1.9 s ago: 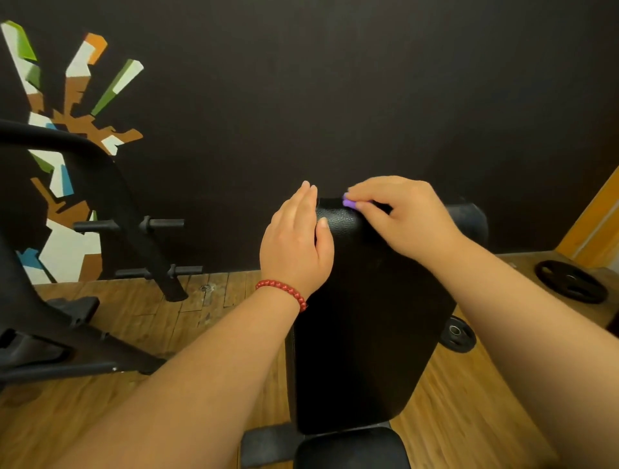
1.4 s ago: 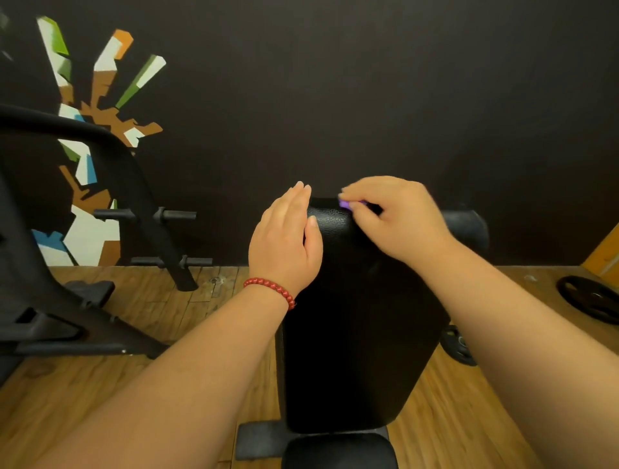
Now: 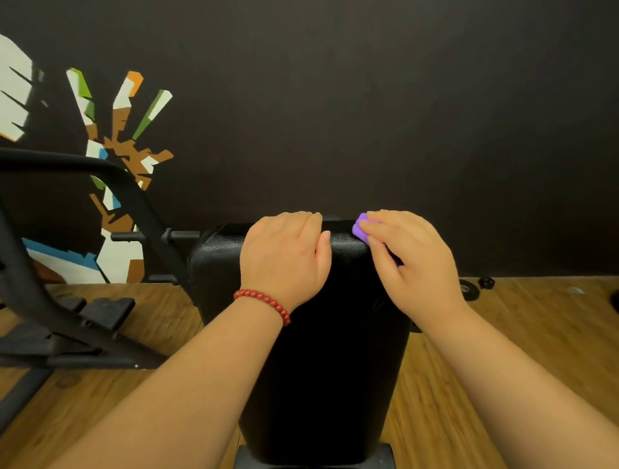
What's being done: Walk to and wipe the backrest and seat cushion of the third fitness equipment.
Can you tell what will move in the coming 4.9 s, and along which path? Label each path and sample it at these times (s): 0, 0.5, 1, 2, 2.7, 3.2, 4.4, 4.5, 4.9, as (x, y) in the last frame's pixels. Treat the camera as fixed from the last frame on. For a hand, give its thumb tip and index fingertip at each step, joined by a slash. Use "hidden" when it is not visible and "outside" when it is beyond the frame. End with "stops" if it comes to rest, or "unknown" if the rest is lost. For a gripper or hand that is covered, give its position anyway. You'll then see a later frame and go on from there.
small purple and gray cloth: (361, 228) (390, 227) (424, 243) (412, 229) (422, 263) (417, 279) (424, 270) (423, 282) (423, 270)
left hand: (321, 231)/(312, 228) (322, 231)/(316, 225) (359, 226)/(343, 234) (391, 242)/(383, 215) (386, 239)/(383, 215) (391, 243)/(390, 225) (393, 280)/(392, 235) (396, 280)/(393, 235) (396, 293)/(395, 241)
right hand: (371, 234)/(359, 219) (399, 237)/(391, 214) (433, 241)/(419, 224) (425, 226)/(415, 207) (432, 261)/(411, 250) (427, 277)/(412, 264) (430, 274)/(428, 251) (424, 287)/(426, 263) (427, 273)/(426, 249)

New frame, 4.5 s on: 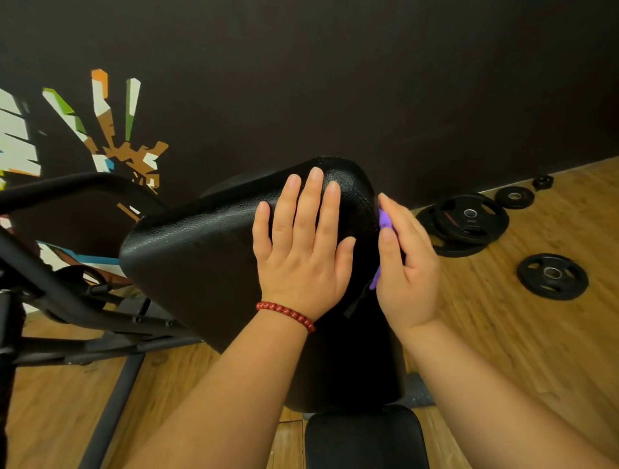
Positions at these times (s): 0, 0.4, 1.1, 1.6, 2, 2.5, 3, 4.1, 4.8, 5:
small purple and gray cloth: (385, 221) (382, 208) (392, 272) (394, 273) (391, 260) (392, 275) (394, 292) (391, 311) (395, 316) (396, 327)
left hand: (346, 230)/(323, 176) (355, 243)/(328, 183) (363, 270)/(350, 224) (368, 281)/(350, 235) (368, 284)/(352, 238) (365, 280)/(351, 242) (365, 281)/(350, 245) (365, 311)/(360, 279) (366, 312)/(361, 283) (367, 318)/(363, 290)
right hand: (386, 228)/(387, 196) (386, 210)/(383, 180) (392, 275)/(390, 248) (395, 275)/(393, 248) (392, 264)/(394, 236) (395, 271)/(393, 248) (399, 280)/(393, 259) (399, 284)/(388, 271) (400, 291)/(394, 269) (400, 304)/(395, 283)

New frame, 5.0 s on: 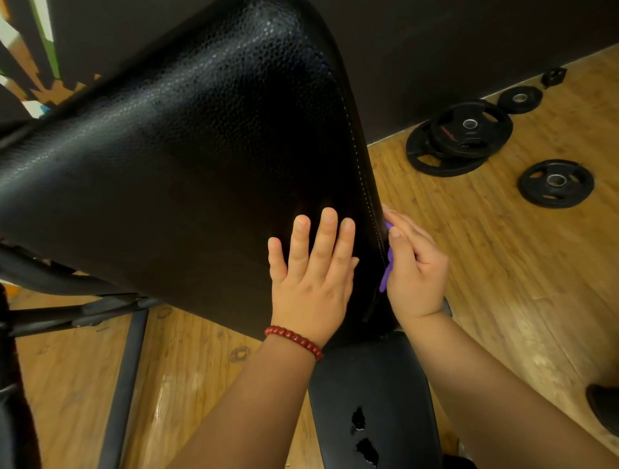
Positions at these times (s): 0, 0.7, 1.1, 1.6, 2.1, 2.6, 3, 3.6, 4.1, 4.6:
small purple and gray cloth: (389, 258) (388, 257) (390, 266) (395, 285) (393, 278) (397, 284) (395, 304) (400, 297) stops
left hand: (352, 252)/(341, 216) (363, 272)/(354, 239) (361, 285)/(360, 253) (361, 282)/(360, 254) (360, 282)/(359, 255) (365, 282)/(360, 257) (368, 287)/(361, 261) (381, 299)/(372, 273) (384, 300)/(376, 275) (384, 302)/(377, 280)
right hand: (393, 230)/(386, 204) (396, 230)/(390, 205) (398, 239)/(391, 215) (402, 261)/(394, 236) (400, 252)/(388, 232) (404, 262)/(389, 245) (404, 276)/(389, 262) (407, 284)/(393, 268) (408, 285)/(399, 269) (407, 288)/(400, 270)

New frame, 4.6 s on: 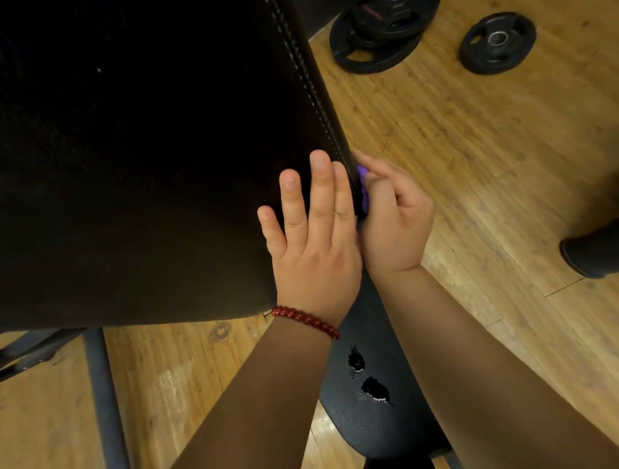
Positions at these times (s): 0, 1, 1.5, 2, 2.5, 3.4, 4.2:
small purple and gray cloth: (364, 188) (375, 215) (375, 217) (377, 225) (376, 225) hidden (186, 343)
left hand: (346, 207)/(320, 162) (355, 216)/(331, 177) (350, 244)/(351, 206) (350, 242)/(350, 207) (356, 239)/(351, 207) (327, 311)/(321, 253) (161, 375)/(88, 323)
right hand: (373, 177)/(356, 154) (379, 192)/(366, 173) (380, 195)/(367, 176) (380, 202)/(368, 186) (384, 213)/(369, 197) (382, 286)/(374, 272) (182, 356)/(177, 320)

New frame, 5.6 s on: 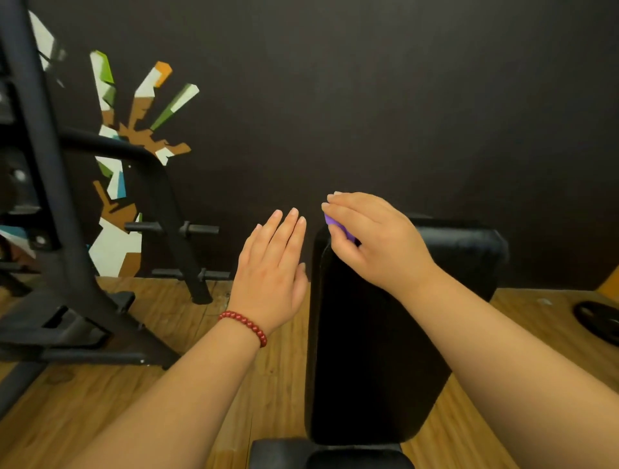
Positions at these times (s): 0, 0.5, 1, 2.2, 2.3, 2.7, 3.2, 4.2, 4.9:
small purple and gray cloth: (339, 227) (331, 213) (364, 219) (343, 232) (337, 229) (336, 231) (326, 233) (329, 235) (324, 258)
left hand: (299, 266)/(295, 219) (303, 234)/(306, 195) (370, 199)/(362, 182) (335, 203)/(347, 204) (341, 203)/(348, 208) (335, 204)/(344, 210) (331, 212)/(338, 200) (335, 217)/(338, 204) (316, 239)/(313, 220)
right hand: (333, 223)/(326, 204) (327, 216)/(321, 188) (397, 190)/(370, 190) (373, 210)/(361, 207) (373, 210)/(362, 207) (362, 222)/(356, 210) (355, 228)/(354, 211) (354, 229)/(354, 211) (346, 263)/(366, 226)

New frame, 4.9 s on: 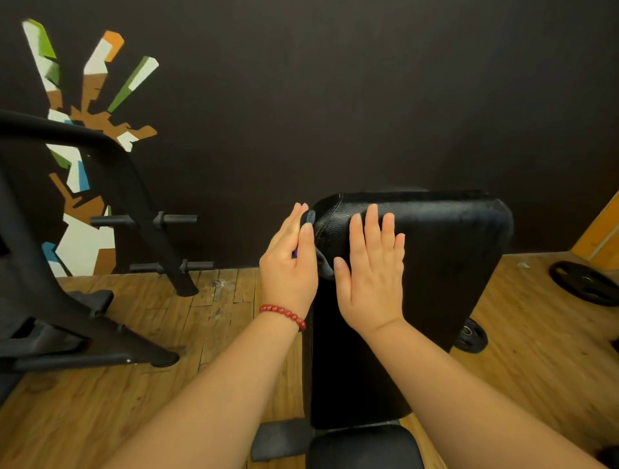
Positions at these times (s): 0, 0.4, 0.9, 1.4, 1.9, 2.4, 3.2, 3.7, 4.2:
small purple and gray cloth: (317, 247) (317, 252) (310, 274) (311, 285) (314, 291) (314, 299) (312, 301) (319, 310) (317, 319)
left hand: (306, 226)/(302, 204) (304, 228)/(304, 206) (297, 256)/(302, 248) (296, 271)/(300, 271) (304, 282)/(299, 260) (300, 289)/(302, 287) (297, 293)/(301, 273) (301, 294)/(296, 271) (297, 300)/(295, 278)
right hand: (342, 251)/(361, 207) (339, 262)/(357, 222) (339, 277)/(354, 239) (339, 281)/(352, 242) (342, 285)/(351, 246) (340, 302)/(351, 265) (333, 319)/(343, 282) (334, 321)/(342, 285) (333, 329)/(342, 293)

